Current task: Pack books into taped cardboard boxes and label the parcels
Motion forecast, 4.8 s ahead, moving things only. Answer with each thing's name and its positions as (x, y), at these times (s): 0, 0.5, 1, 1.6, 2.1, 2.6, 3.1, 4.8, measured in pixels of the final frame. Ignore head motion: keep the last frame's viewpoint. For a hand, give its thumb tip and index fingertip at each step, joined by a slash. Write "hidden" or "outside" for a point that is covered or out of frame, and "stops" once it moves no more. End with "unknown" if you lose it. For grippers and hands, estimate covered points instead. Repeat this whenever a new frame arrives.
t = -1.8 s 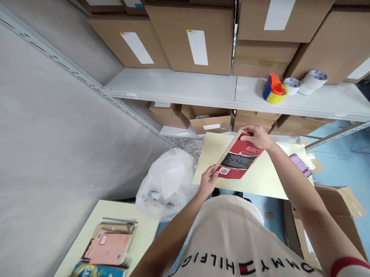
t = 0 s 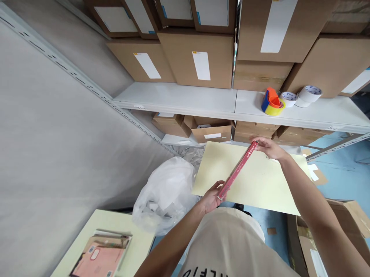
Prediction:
red book: (237, 171) (237, 166) (241, 169) (236, 170) (231, 172) (219, 170) (219, 169) (218, 153)
left hand: (224, 188)/(225, 185) (225, 182)/(225, 176) (219, 178)/(223, 174) (222, 175)/(220, 164) (216, 175)/(215, 167) (207, 172)/(208, 166) (204, 175)/(205, 169) (272, 102)/(267, 95)
right hand: (253, 148)/(250, 144) (241, 149)/(240, 147) (266, 162)/(260, 154) (251, 176)/(252, 162) unknown

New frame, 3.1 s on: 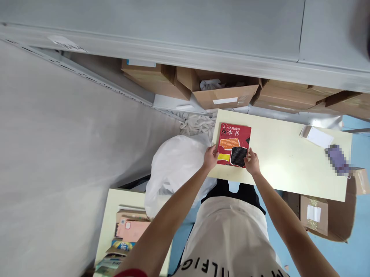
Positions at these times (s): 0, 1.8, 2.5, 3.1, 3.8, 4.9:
red book: (234, 145) (233, 133) stops
orange and blue tape dispenser with yellow tape: hidden outside (320, 164) (308, 164) (310, 166) (310, 166)
left hand: (218, 153)/(218, 146) outside (327, 176)/(314, 168) (311, 172)/(303, 165) (266, 179)/(261, 171) (188, 209)/(186, 201)

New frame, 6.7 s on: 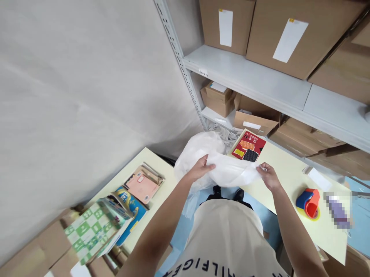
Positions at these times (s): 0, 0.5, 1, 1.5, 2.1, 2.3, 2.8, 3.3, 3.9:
red book: (249, 147) (249, 147) (249, 147) (249, 147) (249, 147) (249, 147) (249, 147) (248, 147) (267, 151)
white foam wrapping sheet: (232, 171) (243, 173) (259, 170) (252, 179) (253, 181) (252, 181) (256, 179) (247, 180) (247, 180)
left hand: (217, 166)/(216, 159) (224, 164)/(218, 165) (236, 154)/(230, 158) (237, 161)/(236, 156) (246, 187)/(244, 171) (247, 189)/(242, 172) (246, 174)/(239, 160) (237, 152)/(237, 148) (251, 154)/(250, 150)
right hand: (256, 167)/(263, 170) (270, 171)/(272, 171) (301, 184)/(296, 183) (283, 213)/(276, 207) (262, 189)/(272, 177) unknown

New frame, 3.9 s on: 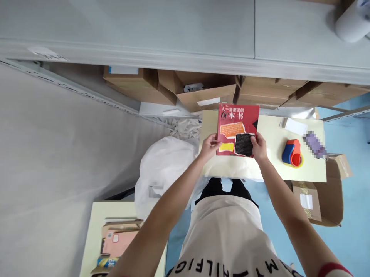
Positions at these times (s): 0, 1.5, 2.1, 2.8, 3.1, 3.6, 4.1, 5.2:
red book: (238, 131) (255, 158) (250, 159) (232, 157) (232, 158) (232, 159) (230, 148) (216, 151)
white foam wrapping sheet: (234, 167) (253, 178) (250, 164) (233, 161) (232, 162) (232, 164) (231, 153) (217, 156)
left hand: (222, 142)/(220, 136) (240, 166)/(240, 154) (252, 166)/(251, 159) (220, 162)/(220, 158) (220, 162)/(221, 157) (221, 168)/(222, 160) (226, 149)/(228, 151) (204, 163)/(202, 157)
right hand: (250, 135)/(248, 131) (266, 166)/(264, 158) (250, 172)/(251, 162) (224, 171)/(221, 162) (238, 170)/(239, 160) unknown

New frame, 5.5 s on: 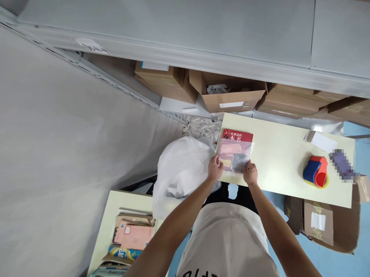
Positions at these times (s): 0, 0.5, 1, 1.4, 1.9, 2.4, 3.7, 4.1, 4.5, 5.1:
red book: (235, 151) (236, 133) (236, 133) (239, 133) stops
white foam wrapping sheet: (235, 156) (235, 140) (235, 138) stops
left hand: (221, 163)/(220, 154) (222, 147)/(222, 138) (224, 146)/(221, 137) (225, 158)/(221, 148) (219, 235)/(211, 225) outside outside outside unknown
right hand: (245, 167)/(246, 158) (246, 149)/(247, 141) (247, 149)/(251, 142) (258, 157)/(262, 144) (237, 200)/(232, 182) outside/(189, 272) outside outside outside outside

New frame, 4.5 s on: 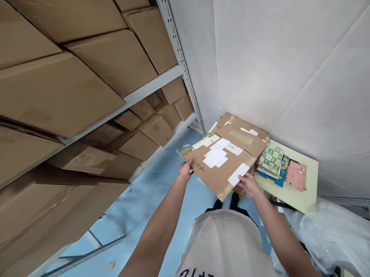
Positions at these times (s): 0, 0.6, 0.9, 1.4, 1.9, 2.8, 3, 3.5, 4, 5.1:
brown cardboard box with white labels: (224, 154) (190, 152) (247, 190) outside hidden hidden hidden hidden hidden hidden
right hand: (236, 175)/(237, 174) (269, 182)/(284, 169) (342, 234)/(344, 219) outside unknown

